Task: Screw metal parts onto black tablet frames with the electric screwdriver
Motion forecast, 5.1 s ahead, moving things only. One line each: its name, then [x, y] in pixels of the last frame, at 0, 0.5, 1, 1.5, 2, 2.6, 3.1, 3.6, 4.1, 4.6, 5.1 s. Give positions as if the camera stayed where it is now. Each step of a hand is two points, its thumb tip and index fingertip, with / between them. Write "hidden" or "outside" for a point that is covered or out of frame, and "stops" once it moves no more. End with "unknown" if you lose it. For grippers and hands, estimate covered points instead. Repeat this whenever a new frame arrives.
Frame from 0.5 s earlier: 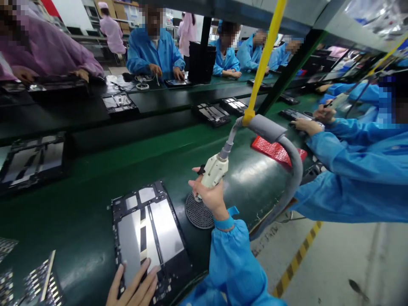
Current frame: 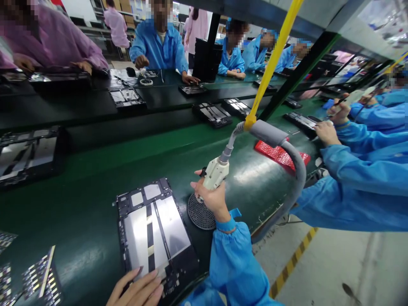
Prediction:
white corded electric screwdriver: [215, 174] [212, 174] [171, 175] [123, 186] [119, 192] [118, 199] [118, 196] [128, 184] [188, 168] [216, 168] [211, 172]
narrow strip of metal parts: [47, 271] [47, 271] [47, 271] [47, 271] [47, 271] [47, 271] [47, 271] [52, 261] [69, 236] [104, 236] [95, 241]
right hand: [192, 182]/[195, 173] [192, 181]/[196, 171] [122, 202]/[129, 178] [82, 217]/[89, 194] [84, 217]/[92, 198] [79, 228]/[89, 206] [83, 223]/[93, 212] [77, 214]/[89, 189] [143, 198]/[151, 174] [186, 181]/[192, 173] [188, 180]/[193, 173]

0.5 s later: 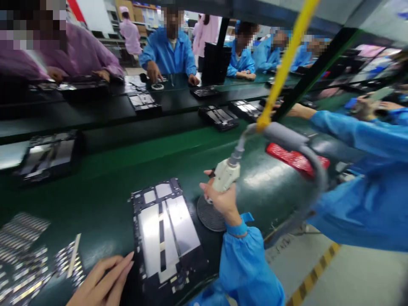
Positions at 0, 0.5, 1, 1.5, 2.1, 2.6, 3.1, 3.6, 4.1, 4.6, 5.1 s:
white corded electric screwdriver: [225, 176] [187, 174] [142, 183] [138, 189] [137, 195] [137, 192] [147, 181] [203, 169] [230, 170] [223, 174] [218, 174]
narrow strip of metal parts: [74, 255] [74, 255] [74, 255] [74, 255] [74, 255] [74, 255] [79, 247] [93, 226] [122, 229] [114, 233] [114, 236]
left hand: [128, 270]/[134, 252] [141, 219]/[142, 222] [140, 216]/[140, 216] [138, 218]/[139, 214] [136, 216]/[136, 217] [141, 214]/[143, 209] [83, 233]/[76, 241] [95, 227]/[100, 227] [105, 228]/[110, 219] [118, 227]/[112, 219] [115, 223]/[113, 217]
right hand: [204, 183]/[208, 173] [142, 198]/[148, 176] [107, 209]/[113, 189] [108, 210]/[114, 193] [103, 219]/[112, 200] [107, 215]/[115, 206] [104, 205]/[114, 184] [161, 195]/[168, 173] [199, 182]/[205, 174] [201, 181]/[205, 174] [196, 183]/[200, 176]

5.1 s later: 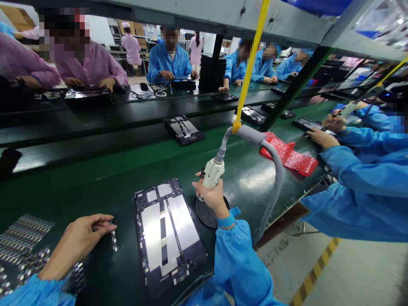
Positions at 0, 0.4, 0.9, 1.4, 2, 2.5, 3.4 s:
white corded electric screwdriver: [212, 173] [221, 168] [148, 174] [143, 173] [138, 178] [133, 184] [135, 184]
black tablet frame: [168, 234] [168, 234] [168, 234] [168, 234] [168, 234] [168, 234] [158, 236]
narrow strip of metal parts: [113, 237] [112, 235] [100, 237] [87, 239] [87, 239] [108, 228] [91, 240]
left hand: [115, 224]/[112, 219] [111, 225]/[114, 225] [113, 228]/[119, 221] [138, 235]/[147, 221] [138, 234]/[148, 220] [107, 221]/[114, 214] [145, 276]/[164, 264]
right hand: [193, 182]/[196, 176] [187, 179]/[192, 167] [123, 192]/[127, 181] [115, 194]/[120, 182] [110, 198]/[117, 187] [107, 205]/[113, 193] [109, 206]/[116, 200]

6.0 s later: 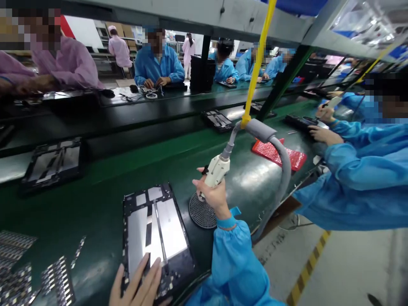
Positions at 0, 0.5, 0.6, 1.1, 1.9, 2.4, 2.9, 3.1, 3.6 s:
white corded electric screwdriver: [216, 173] [206, 174] [205, 175] [207, 172] [130, 185] [128, 187] [127, 188] [127, 189] [123, 195]
right hand: [194, 180]/[197, 174] [187, 184]/[189, 176] [186, 184]/[189, 177] [185, 182]/[189, 173] [98, 210]/[103, 194] [100, 212]/[102, 197] [100, 213]/[101, 197] [99, 214]/[102, 199] [94, 221]/[98, 206]

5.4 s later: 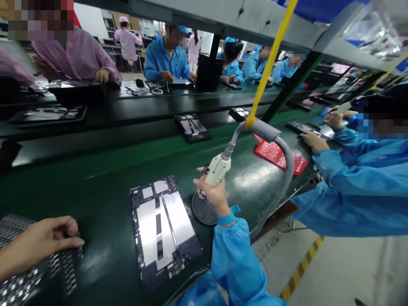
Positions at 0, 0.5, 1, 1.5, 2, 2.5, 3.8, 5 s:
white corded electric screwdriver: [217, 170] [211, 171] [215, 167] [145, 172] [134, 173] [134, 174] [133, 178] [153, 201]
black tablet frame: [164, 231] [164, 231] [164, 231] [164, 231] [164, 231] [164, 231] [145, 230] [84, 139]
left hand: [84, 233]/[72, 234] [89, 227]/[85, 228] [92, 239]/[93, 233] [119, 231]/[125, 225] [113, 229]/[121, 222] [109, 230]/[117, 222] [135, 268]/[148, 255] [97, 166]/[100, 166]
right hand: [195, 179]/[199, 170] [190, 181]/[194, 174] [190, 177]/[194, 167] [117, 190]/[122, 190] [104, 194]/[111, 179] [104, 196]/[110, 180] [104, 200]/[111, 190] [122, 231]/[134, 201]

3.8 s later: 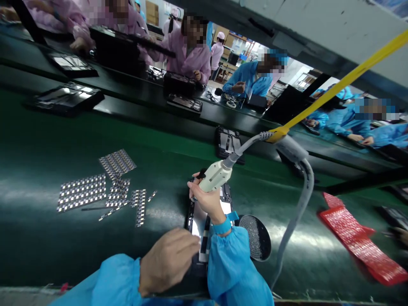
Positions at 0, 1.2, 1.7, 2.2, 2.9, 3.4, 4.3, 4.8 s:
white corded electric screwdriver: [215, 177] [220, 205] [214, 209] [234, 202] [294, 216] [281, 210] [273, 195] [222, 179]
black tablet frame: [207, 226] [168, 129] [137, 120] stops
black tablet frame: [229, 144] [229, 144] [231, 142] [225, 152] [201, 230] [206, 229] [202, 232] [202, 232]
left hand: [192, 251]/[204, 249] [176, 147]/[176, 148] [215, 153]/[220, 149] [206, 160]/[212, 154] [191, 273]/[201, 265] [204, 287]/[212, 284] [193, 209]/[188, 209] [183, 205]/[179, 204]
right hand: [189, 181]/[193, 176] [198, 216]/[203, 195] [199, 219]/[203, 201] [219, 206]/[223, 199] [266, 206]/[269, 200] [258, 203]/[260, 207] [237, 191]/[243, 181] [201, 183]/[205, 173]

